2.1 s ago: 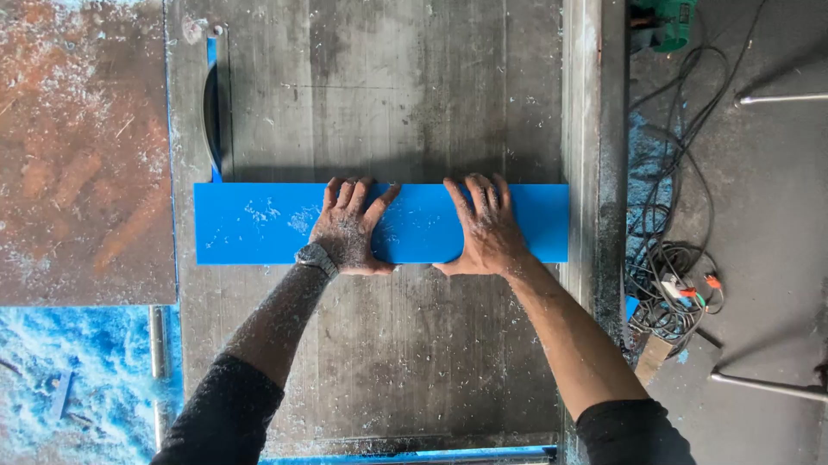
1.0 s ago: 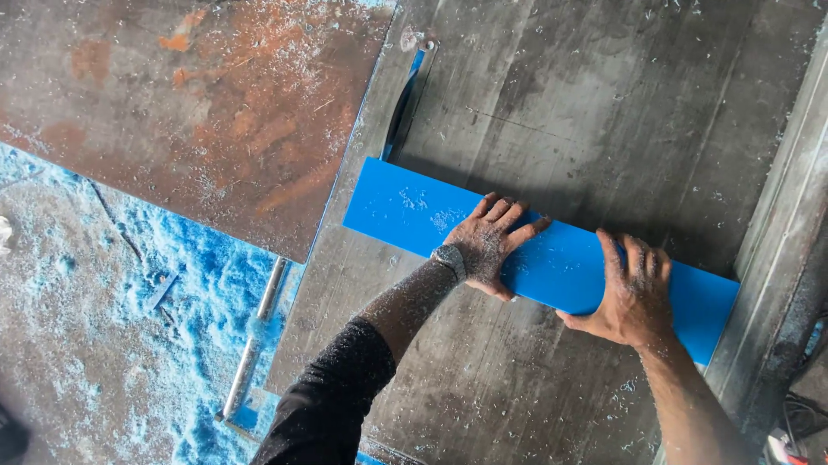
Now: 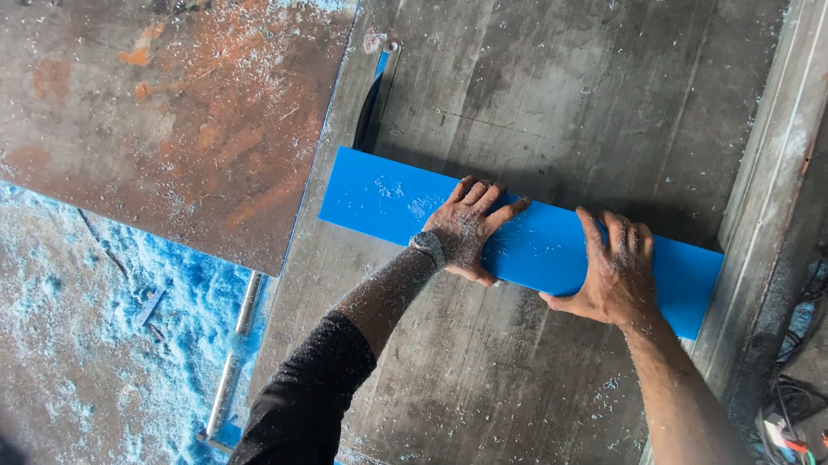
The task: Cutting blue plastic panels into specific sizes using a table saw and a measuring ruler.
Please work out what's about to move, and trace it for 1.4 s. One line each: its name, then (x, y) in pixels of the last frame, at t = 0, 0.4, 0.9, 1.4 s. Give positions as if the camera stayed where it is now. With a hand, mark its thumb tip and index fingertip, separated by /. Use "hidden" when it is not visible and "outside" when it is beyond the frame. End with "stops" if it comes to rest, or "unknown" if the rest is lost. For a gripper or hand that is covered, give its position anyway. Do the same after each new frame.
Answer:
short blue plastic panel: (517, 242) (515, 236) (484, 214) (488, 206)
left hand: (493, 281)/(522, 200) (492, 277)/(524, 194) (473, 265)/(511, 181) (481, 256)/(517, 168)
right hand: (552, 297)/(579, 208) (551, 293)/(581, 205) (541, 279)/(572, 189) (541, 271)/(576, 178)

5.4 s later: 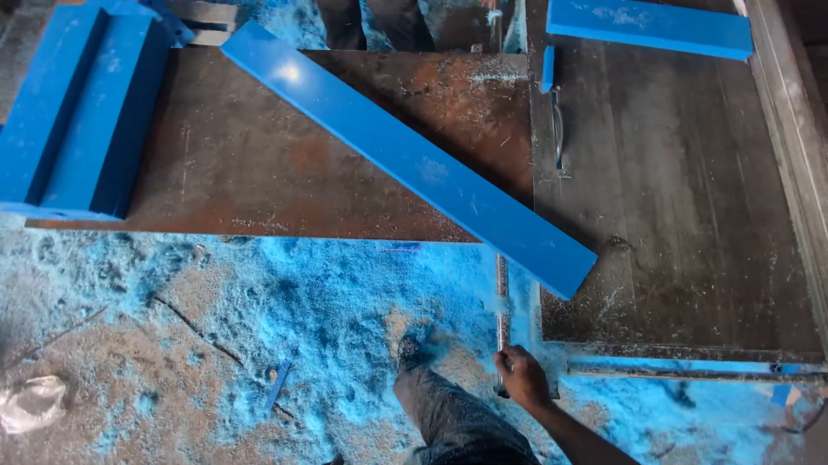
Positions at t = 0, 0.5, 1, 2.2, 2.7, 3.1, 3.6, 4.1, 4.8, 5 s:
long blue plastic panel: (404, 158) (404, 158) (387, 166) (520, 229) (493, 223) (500, 223) (441, 253) (505, 231) (504, 219) (497, 219)
rusty metal sliding table: (291, 152) (291, 152) (299, 169) (344, 159) (421, 165) stops
right hand: (497, 357)/(501, 356) (475, 308)/(484, 296) (470, 277)/(511, 237) (665, 278)/(665, 225) (652, 272)/(646, 214) (675, 223)/(696, 193) (755, 269)/(739, 276) (685, 245)/(694, 196) (688, 234)/(684, 186) (687, 240)/(682, 187)

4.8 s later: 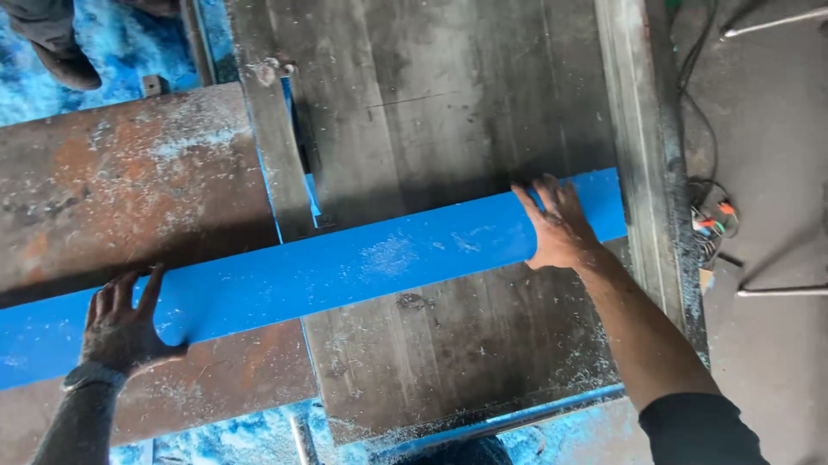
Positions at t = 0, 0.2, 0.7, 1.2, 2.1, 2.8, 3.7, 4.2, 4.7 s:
long blue plastic panel: (291, 282) (286, 280) (286, 283) (284, 283) (337, 275) (340, 267) (302, 271) (305, 267) (323, 256)
left hand: (187, 348)/(159, 269) (188, 351)/(154, 267) (170, 361)/(139, 270) (156, 359)/(127, 268) (205, 349)/(176, 266) (204, 339)/(181, 253) (188, 340)/(158, 251) (222, 330)/(177, 245) (240, 328)/(199, 236)
right hand: (529, 249)/(516, 185) (530, 252)/(515, 183) (595, 196)/(616, 191) (576, 262)/(611, 238) (523, 267)/(501, 199) (529, 264)/(507, 195) (473, 267)/(458, 197) (442, 279)/(439, 195) (443, 272)/(432, 188)

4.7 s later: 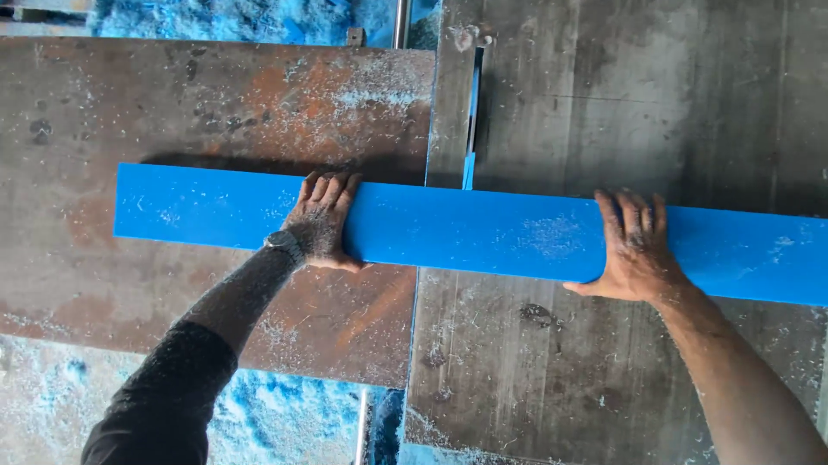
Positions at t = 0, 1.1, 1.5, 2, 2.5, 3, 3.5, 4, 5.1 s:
long blue plastic panel: (459, 231) (425, 232) (429, 229) (462, 229) (466, 227) (470, 225) (477, 222) (435, 218) (478, 205)
rusty metal sliding table: (207, 207) (207, 207) (207, 207) (207, 207) (214, 190) (217, 187) (230, 180) (273, 169) (225, 171)
left hand: (359, 274)/(354, 178) (333, 270)/(330, 174) (339, 273)/(336, 176) (364, 247)/(358, 175) (361, 264)/(358, 171) (361, 265)/(358, 168) (362, 258)/(358, 166) (338, 267)/(335, 167) (365, 245)/(359, 152)
right hand: (571, 285)/(595, 196) (549, 281)/(578, 201) (552, 282)/(582, 201) (573, 289)/(592, 197) (576, 282)/(595, 197) (575, 281)/(598, 195) (573, 277)/(596, 188) (562, 268)/(580, 179) (579, 258)/(597, 170)

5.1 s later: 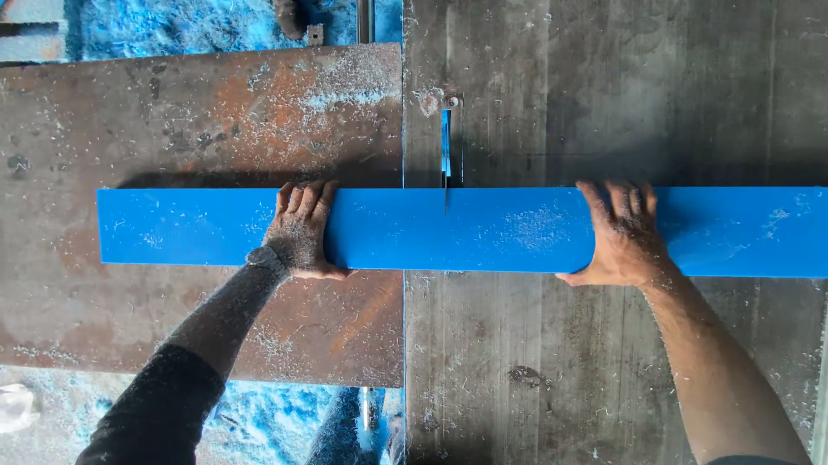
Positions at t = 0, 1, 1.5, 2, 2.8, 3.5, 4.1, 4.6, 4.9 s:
long blue plastic panel: (459, 230) (450, 211) (434, 200) (224, 188) (236, 322) outside (517, 425) (604, 361) (595, 326)
cut blue plastic panel piece: hidden hidden hidden (643, 142) (637, 14) (637, 14) hidden hidden hidden
rusty metal sliding table: (197, 213) (201, 198) (199, 187) (194, 209) (294, 213) stops
left hand: (346, 277)/(332, 184) (347, 262)/(328, 167) (342, 250)/(325, 154) (301, 228)/(272, 132) (294, 380)/(317, 306) outside outside/(556, 401) (611, 404)/(654, 339) (614, 372)/(650, 295)
right hand: (569, 276)/(581, 186) (566, 258)/(579, 164) (562, 246)/(574, 150) (572, 194)/(582, 94) (597, 378)/(634, 348) outside (768, 438)/outside (685, 400)/(697, 322) (690, 361)/(692, 277)

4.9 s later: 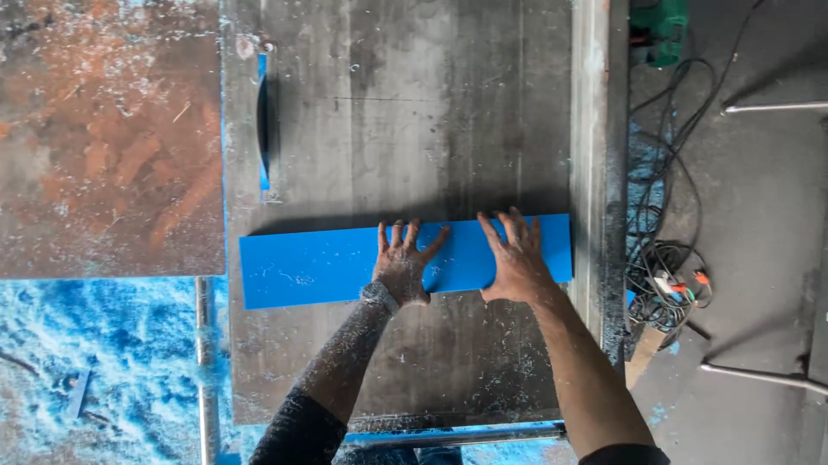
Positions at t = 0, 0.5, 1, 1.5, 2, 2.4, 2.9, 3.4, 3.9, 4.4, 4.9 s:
long blue plastic panel: (406, 261) (408, 247) (441, 250) (441, 244) (431, 235) (404, 227) (405, 217) (439, 219) (436, 210) (433, 207) (430, 196)
left hand: (422, 303)/(446, 229) (422, 290)/(450, 218) (433, 290)/(456, 219) (429, 291)/(458, 213) (430, 275)/(450, 208) (422, 268)/(439, 200) (428, 261)/(444, 188) (439, 256)/(453, 192) (435, 249)/(449, 187) (435, 243)/(452, 176) (436, 236)/(449, 168)
right hand: (488, 293)/(483, 215) (487, 284)/(486, 209) (475, 285)/(475, 211) (476, 279)/(477, 207) (471, 273)/(468, 191) (466, 266)/(458, 186) (464, 258)/(458, 177) (478, 255)/(473, 177) (476, 253)/(471, 171) (476, 246)/(472, 166) (476, 238)/(471, 155)

